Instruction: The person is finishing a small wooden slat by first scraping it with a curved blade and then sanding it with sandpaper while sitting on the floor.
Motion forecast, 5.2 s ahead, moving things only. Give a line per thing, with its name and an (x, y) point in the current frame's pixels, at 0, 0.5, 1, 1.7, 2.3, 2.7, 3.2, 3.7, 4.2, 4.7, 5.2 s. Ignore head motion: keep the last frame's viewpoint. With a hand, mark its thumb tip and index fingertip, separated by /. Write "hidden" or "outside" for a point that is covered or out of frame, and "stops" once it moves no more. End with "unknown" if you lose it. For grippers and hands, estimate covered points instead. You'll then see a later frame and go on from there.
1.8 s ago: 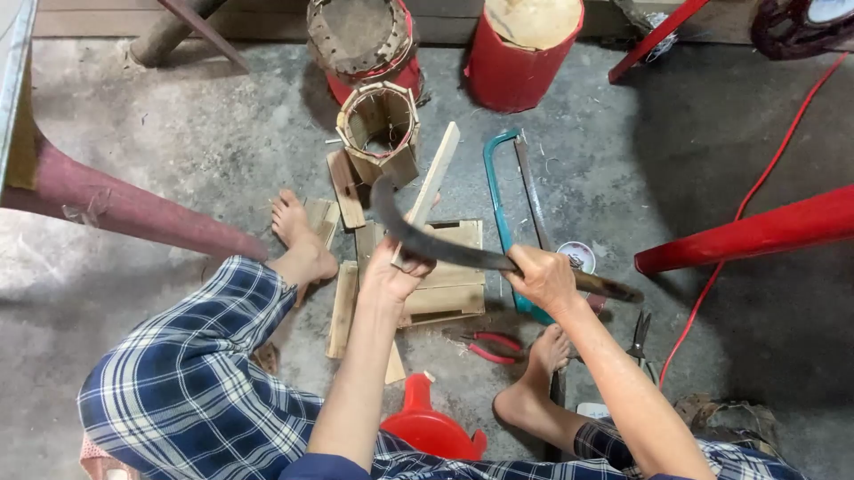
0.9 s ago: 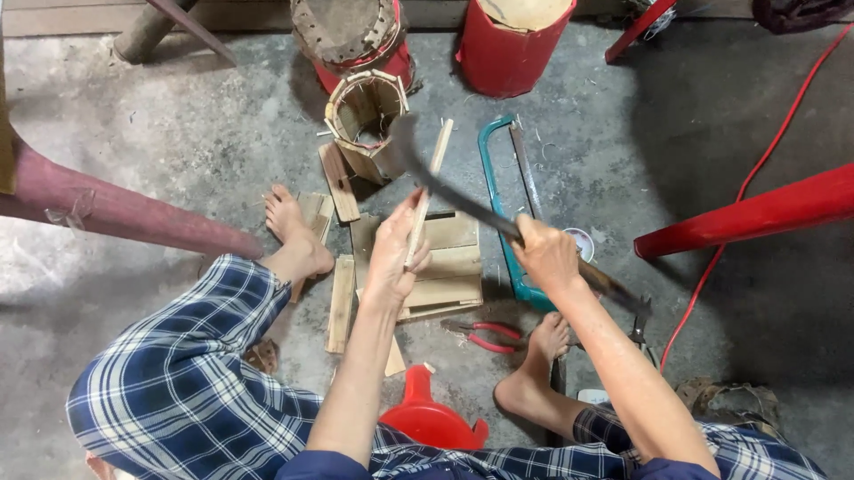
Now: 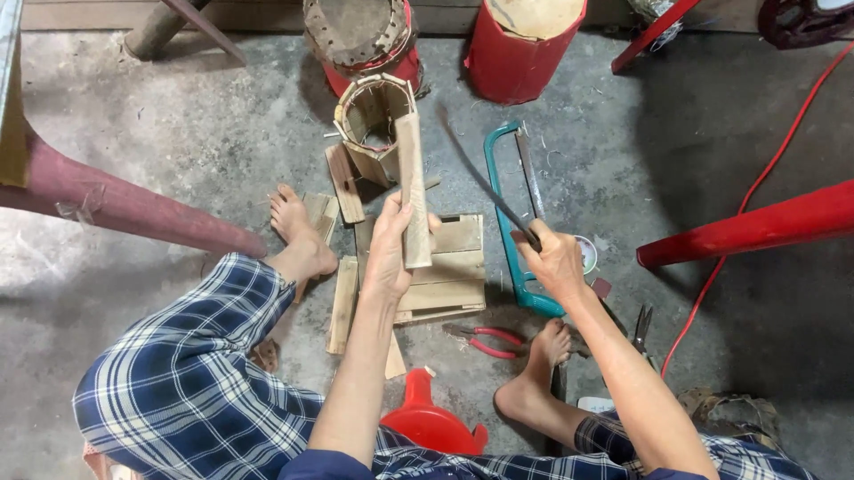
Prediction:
pale wooden slat: (412, 191) (439, 204) (439, 206) (445, 211) (449, 215) (445, 203) (428, 201) (425, 201) (419, 203) stops
curved blade with wooden handle: (522, 229) (511, 226) (500, 240) (520, 222) (535, 217) (542, 211) (548, 209) (542, 210) (539, 213) (490, 248) (483, 257)
left hand: (411, 202)/(416, 192) (431, 215)/(436, 196) (428, 215)/(434, 218) (436, 221)/(439, 198) (440, 222)/(446, 198) (436, 215)/(458, 193) (411, 205)/(453, 192) (404, 202)/(451, 192) (393, 200)/(445, 189) (406, 210)/(433, 202) (407, 214)/(438, 192)
right hand: (515, 236)/(533, 246) (516, 244)/(532, 244) (513, 252)/(528, 247) (525, 240)/(540, 235) (534, 231)/(550, 232) (539, 220)/(558, 234) (543, 218)/(562, 232) (538, 217)/(559, 236) (536, 220)/(556, 237) (504, 252)/(519, 255) (498, 261)/(513, 261)

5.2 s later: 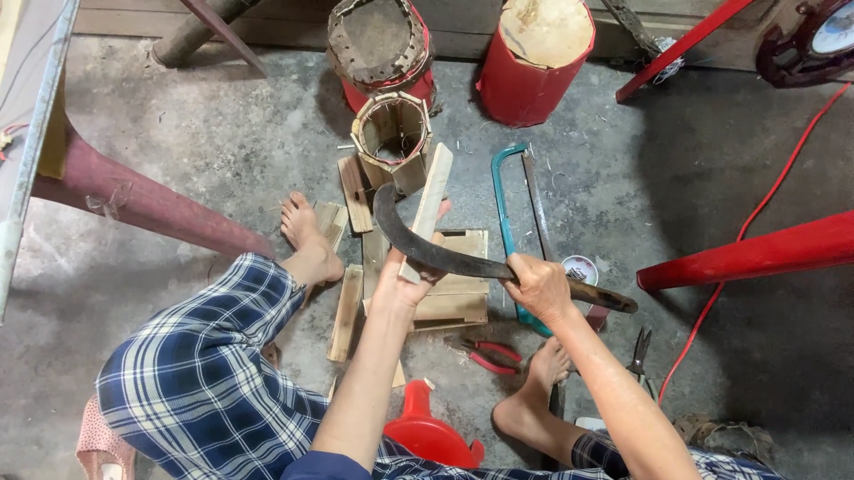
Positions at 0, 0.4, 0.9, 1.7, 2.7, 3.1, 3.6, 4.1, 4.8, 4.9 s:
pale wooden slat: (427, 213) (436, 218) (438, 218) (440, 222) (440, 221) (446, 223) (447, 224) (437, 222) (439, 223) (444, 226)
curved blade with wooden handle: (487, 269) (505, 250) (495, 266) (493, 267) (499, 254) (510, 248) (504, 251) (492, 270) (493, 261) (516, 247)
left hand: (418, 223)/(448, 204) (421, 224)/(427, 247) (424, 222)/(426, 242) (428, 229)/(432, 248) (428, 221)/(437, 244) (438, 223)/(456, 224) (435, 228)/(449, 234) (423, 227)/(427, 240) (425, 222)/(427, 245) (431, 230)/(431, 252)
right hand: (502, 274)/(517, 275) (518, 267)/(530, 263) (517, 278)/(527, 270) (512, 283)/(521, 271) (514, 269)/(524, 267) (522, 268)/(532, 259) (520, 270)/(529, 261) (508, 281)/(521, 275) (511, 279)/(520, 270) (523, 267)/(535, 262)

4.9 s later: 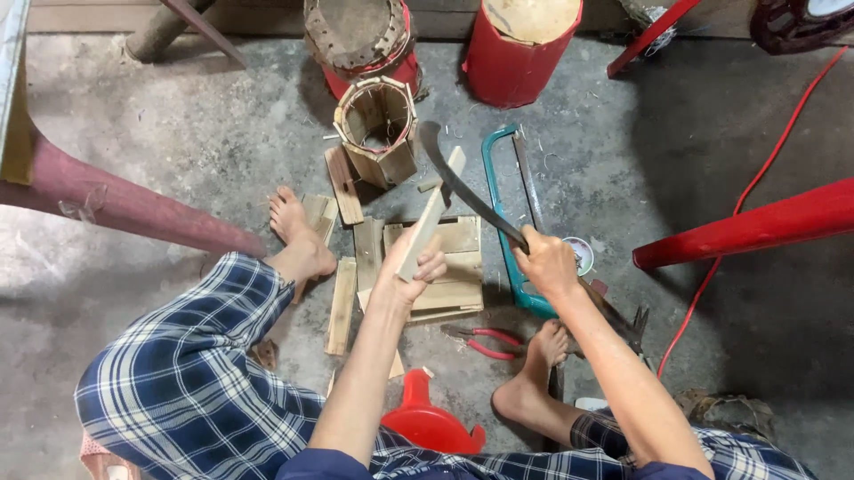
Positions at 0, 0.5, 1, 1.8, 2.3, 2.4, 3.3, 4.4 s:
curved blade with wooden handle: (508, 231) (482, 259) (508, 232) (529, 222) (553, 217) (546, 222) (499, 239) (496, 242)
left hand: (419, 218)/(420, 240) (412, 233)/(418, 242) (424, 220)/(429, 240) (430, 219)/(434, 244) (434, 214)/(457, 219) (432, 214)/(458, 206) (431, 215)/(435, 203) (431, 214)/(430, 201)
right hand: (517, 251)/(529, 245) (503, 270)/(512, 260) (517, 255)/(527, 246) (522, 240)/(534, 242) (547, 217)/(558, 234) (543, 222)/(548, 240) (514, 250)/(515, 248) (514, 254)/(516, 252)

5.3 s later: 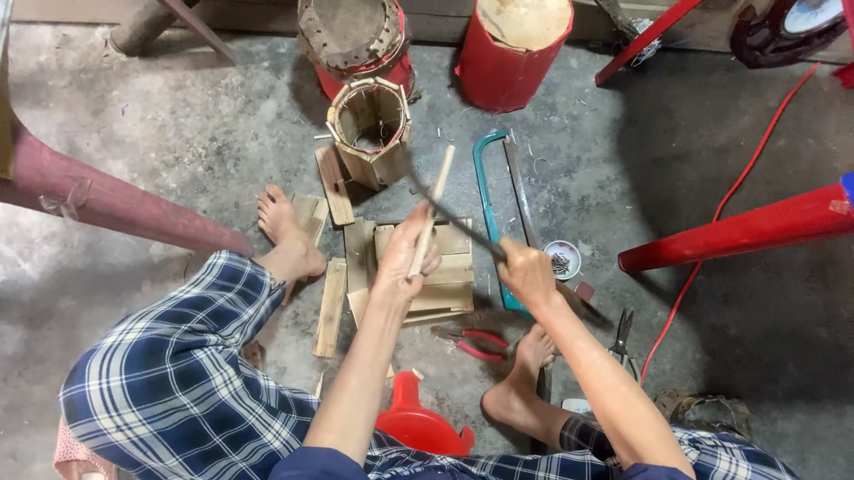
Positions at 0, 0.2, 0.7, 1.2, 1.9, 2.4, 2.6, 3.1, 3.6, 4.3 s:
pale wooden slat: (432, 211) (437, 211) (421, 211) (435, 219) (445, 229) (445, 226) (418, 210) (393, 211) (407, 206) (446, 229)
curved blade with wooden handle: (487, 245) (493, 236) (502, 238) (487, 253) (500, 245) (539, 230) (541, 231) (530, 231) (528, 232) (507, 242)
left hand: (424, 210)/(434, 207) (430, 211)/(442, 201) (404, 199)/(431, 227) (417, 210)/(441, 229) (434, 220)/(450, 238) (431, 211)/(458, 234) (404, 208)/(441, 209) (406, 210)/(401, 189) (361, 198)/(422, 194) (448, 231)/(444, 203)
right hand: (506, 259)/(506, 257) (507, 252)/(510, 253) (514, 249)/(520, 253) (503, 266)/(504, 261) (516, 254)/(515, 254) (538, 238)/(546, 241) (535, 231)/(542, 240) (520, 230)/(533, 251) (520, 233)/(529, 247) (521, 246)/(525, 250)

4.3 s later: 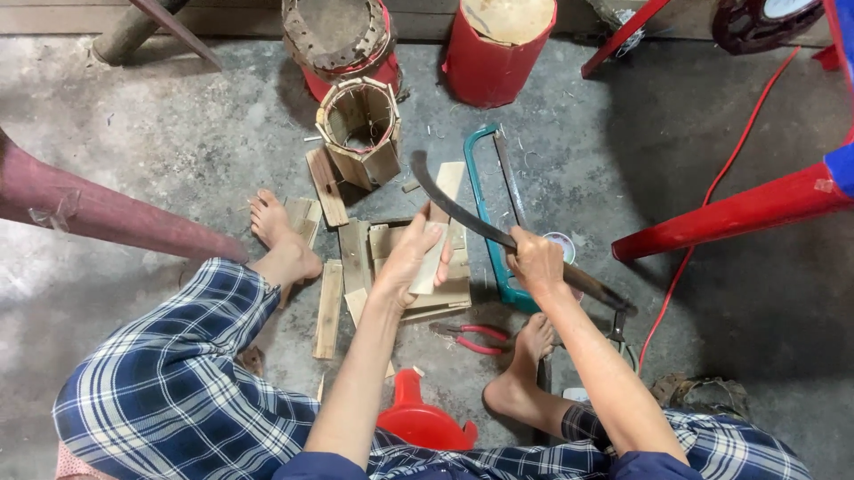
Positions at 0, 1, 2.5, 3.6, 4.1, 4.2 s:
pale wooden slat: (436, 228) (443, 235) (394, 215) (444, 213) (436, 225) (424, 223)
curved blade with wooden handle: (499, 237) (504, 239) (593, 279) (555, 302) stops
small piece of reddish sandpaper: (579, 283) (579, 283) (579, 283) (611, 270) (458, 133) (428, 145)
left hand: (438, 229)/(433, 202) (443, 241)/(435, 217) (397, 215)/(389, 194) (440, 219)/(439, 185) (434, 219)/(429, 184) (419, 219)/(414, 184)
right hand: (513, 240)/(517, 244) (518, 248)/(520, 244) (588, 293)/(594, 291) (598, 278)/(606, 285) (484, 147)/(480, 167) (464, 156)/(464, 183)

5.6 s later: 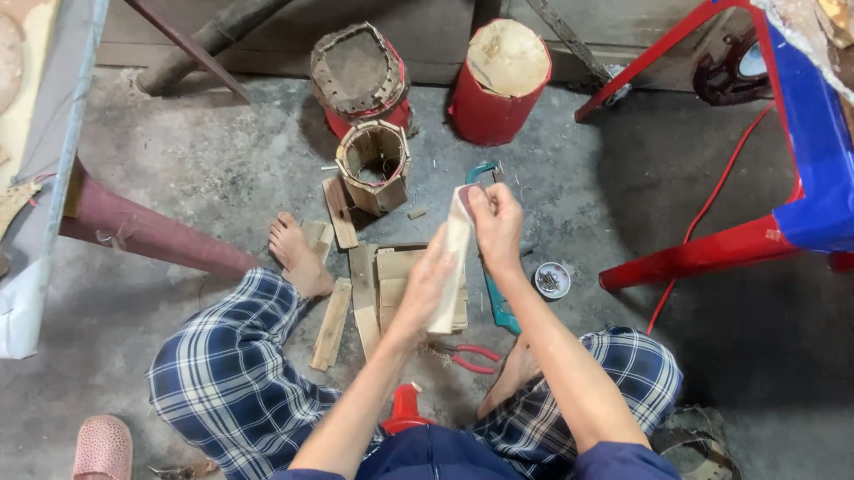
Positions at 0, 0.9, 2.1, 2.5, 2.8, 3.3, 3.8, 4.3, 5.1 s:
pale wooden slat: (452, 260) (446, 254) (451, 256) (468, 275) (461, 274) (464, 277) (469, 275) (464, 278) (461, 280)
small piece of reddish sandpaper: (467, 200) (444, 238) (456, 233) (490, 199) (484, 205) (489, 201) (496, 199) (490, 203) (489, 212)
left hand: (453, 251)/(448, 221) (445, 248)/(447, 223) (448, 243)/(445, 217) (469, 269)/(470, 236) (457, 264)/(457, 233) (466, 269)/(467, 234) stops
right hand: (474, 189)/(480, 204) (457, 222)/(465, 233) (469, 219)/(473, 234) (505, 187)/(508, 201) (502, 193)/(506, 209) (505, 189)/(507, 205) (514, 184)/(516, 199) (507, 192)/(509, 206) (503, 202)/(497, 200)

